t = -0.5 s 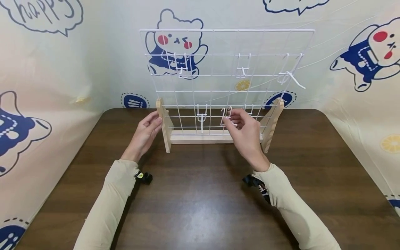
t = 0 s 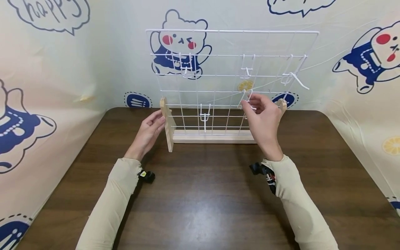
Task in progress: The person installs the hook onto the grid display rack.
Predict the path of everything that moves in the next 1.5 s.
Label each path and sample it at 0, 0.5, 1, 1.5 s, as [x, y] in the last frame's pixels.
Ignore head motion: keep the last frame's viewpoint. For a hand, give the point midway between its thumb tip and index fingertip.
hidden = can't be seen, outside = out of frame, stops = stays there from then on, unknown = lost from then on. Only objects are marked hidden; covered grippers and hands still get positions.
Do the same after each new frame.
right hand: [240, 98] [243, 93] [235, 97] [235, 105]

